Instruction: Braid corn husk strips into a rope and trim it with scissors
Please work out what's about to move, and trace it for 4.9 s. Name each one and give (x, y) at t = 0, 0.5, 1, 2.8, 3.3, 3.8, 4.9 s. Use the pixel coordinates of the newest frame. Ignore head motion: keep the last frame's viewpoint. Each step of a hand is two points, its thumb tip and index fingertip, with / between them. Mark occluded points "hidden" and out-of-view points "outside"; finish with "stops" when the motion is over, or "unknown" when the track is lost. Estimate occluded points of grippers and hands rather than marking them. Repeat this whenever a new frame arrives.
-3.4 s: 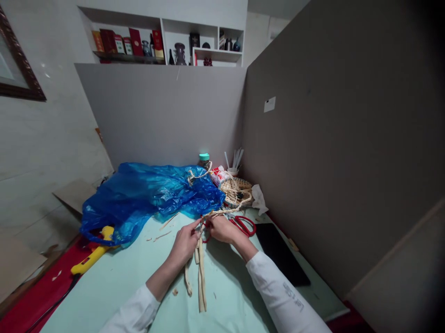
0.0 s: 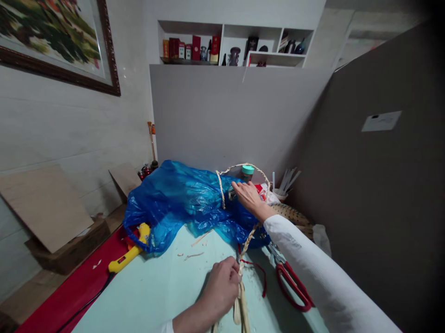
braided corn husk rope: (252, 232) (259, 224) (260, 222) (261, 225) (261, 225) (256, 225) (252, 235)
narrow corn husk strip: hidden (235, 190) (275, 160) (308, 213) (321, 227) stops
right hand: (239, 190)/(234, 187) (235, 190)/(237, 187) (280, 173)/(277, 171) (297, 214)/(297, 211) (288, 209)/(289, 203) (233, 196)/(234, 191) (229, 192)/(229, 187)

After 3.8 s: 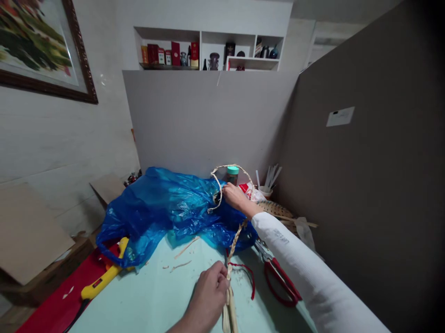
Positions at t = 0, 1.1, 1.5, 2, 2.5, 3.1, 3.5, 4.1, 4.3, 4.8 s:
braided corn husk rope: (242, 226) (237, 236) (237, 236) (237, 236) (236, 237) (241, 230) (243, 224) stops
right hand: (220, 198)/(220, 193) (216, 194)/(216, 190) (218, 192)/(215, 189) (217, 194)/(216, 188) (217, 193)/(217, 186) (222, 186)/(221, 184) (219, 184)/(222, 181) (225, 179)/(225, 180) (221, 181)/(223, 180) (233, 181)/(230, 182)

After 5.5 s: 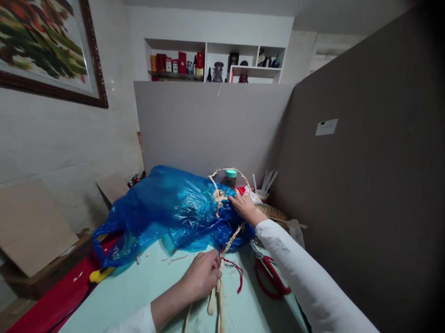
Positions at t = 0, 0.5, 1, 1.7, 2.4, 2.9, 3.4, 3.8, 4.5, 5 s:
wide corn husk leaf: (222, 197) (223, 196) (227, 196) (213, 177) (220, 176) (222, 210) (207, 226) (212, 231) (223, 238) (230, 238)
left hand: (215, 273)/(220, 268) (217, 209)/(214, 194) (217, 206)/(217, 192) (209, 211)/(212, 205) (207, 204)/(212, 200) (221, 218)/(225, 217) (219, 236)/(222, 239) (224, 245)/(221, 241) (226, 244)/(223, 246) (231, 255)/(228, 248)
right hand: (232, 208)/(233, 201) (231, 205)/(232, 199) (238, 196)/(236, 198) (223, 190)/(226, 188) (227, 192)/(229, 194) (229, 237)/(231, 243) (222, 250)/(223, 266) (228, 252)/(225, 270) (225, 254)/(226, 258) (230, 249)/(230, 255)

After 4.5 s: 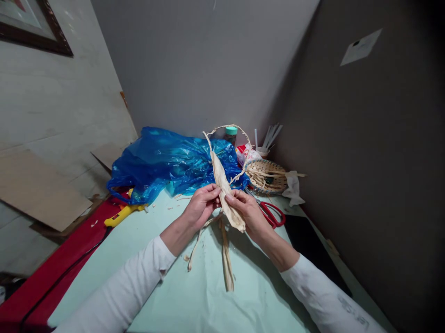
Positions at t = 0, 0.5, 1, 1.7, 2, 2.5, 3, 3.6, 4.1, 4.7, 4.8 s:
wide corn husk leaf: (223, 185) (230, 185) (228, 186) (231, 186) (229, 187) (229, 188) (233, 187) (218, 184) (247, 175) (225, 193) (225, 193)
thin corn husk strip: hidden hidden hidden hidden hidden hidden hidden hidden (191, 172) (205, 177) (205, 177)
left hand: (226, 189)/(224, 192) (231, 198)/(228, 194) (225, 197)/(223, 201) (231, 199)/(225, 200) (228, 200)/(226, 205) (227, 201)/(222, 206) (226, 200)/(224, 205) (213, 193)/(214, 188) (206, 176)/(204, 178) (231, 191)/(224, 194) (230, 191)/(224, 193)
right hand: (225, 197)/(226, 201) (230, 194)/(230, 199) (228, 196)/(227, 202) (227, 197)/(225, 199) (227, 198)/(226, 202) (226, 199)/(225, 203) (228, 197)/(230, 204) (229, 194)/(234, 205) (247, 182)/(244, 182) (233, 191)/(232, 197) (234, 190)/(233, 197)

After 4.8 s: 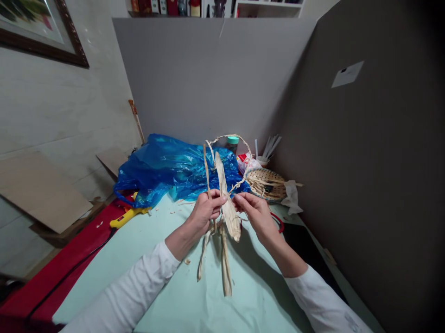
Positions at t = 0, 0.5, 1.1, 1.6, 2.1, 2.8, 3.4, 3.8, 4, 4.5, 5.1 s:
wide corn husk leaf: (227, 199) (217, 193) (231, 200) (264, 204) (307, 182) (317, 245) stops
thin corn husk strip: (208, 183) (200, 181) (222, 184) (251, 235) (308, 256) (279, 278) (267, 276) (261, 270) (262, 270) (258, 264) (254, 260)
left hand: (232, 197)/(226, 199) (222, 189)/(213, 194) (239, 203)/(236, 209) (264, 230)/(260, 249) (288, 279)/(286, 306) (214, 210)/(213, 212) (225, 225)/(221, 225) (226, 224)/(221, 222) (227, 224)/(222, 222) (228, 219)/(222, 220) (224, 218)/(219, 224)
right hand: (235, 196)/(234, 203) (225, 206)/(235, 220) (296, 193)/(285, 186) (267, 175)/(273, 193) (291, 183)/(294, 188) (246, 205)/(245, 209) (221, 224)/(224, 234) (223, 223)/(223, 231) (224, 221)/(226, 231) (226, 217)/(228, 223) (226, 218)/(225, 228)

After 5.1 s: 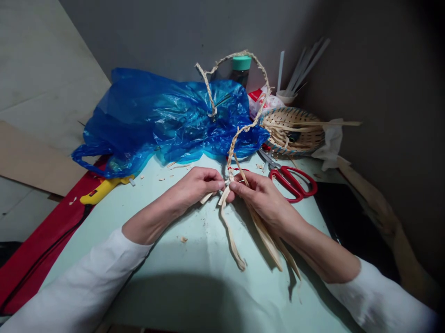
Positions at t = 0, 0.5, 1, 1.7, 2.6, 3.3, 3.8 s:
braided corn husk rope: (248, 128) (250, 120) (257, 117) (250, 121) (248, 128) (245, 130) (243, 123)
thin corn husk strip: (276, 240) (284, 250) (277, 243) (264, 235) hidden hidden (260, 238)
left hand: (229, 184)/(222, 192) (235, 198)/(241, 200) (238, 184)/(236, 185) (230, 185)/(231, 191) (229, 187)/(236, 188) (231, 189)/(232, 195) (232, 185)/(228, 189)
right hand: (233, 183)/(231, 196) (233, 183)/(234, 188) (230, 185)/(233, 191) (255, 173)/(244, 194) (239, 195)/(240, 199) (233, 196)/(237, 195) (233, 194)/(236, 202)

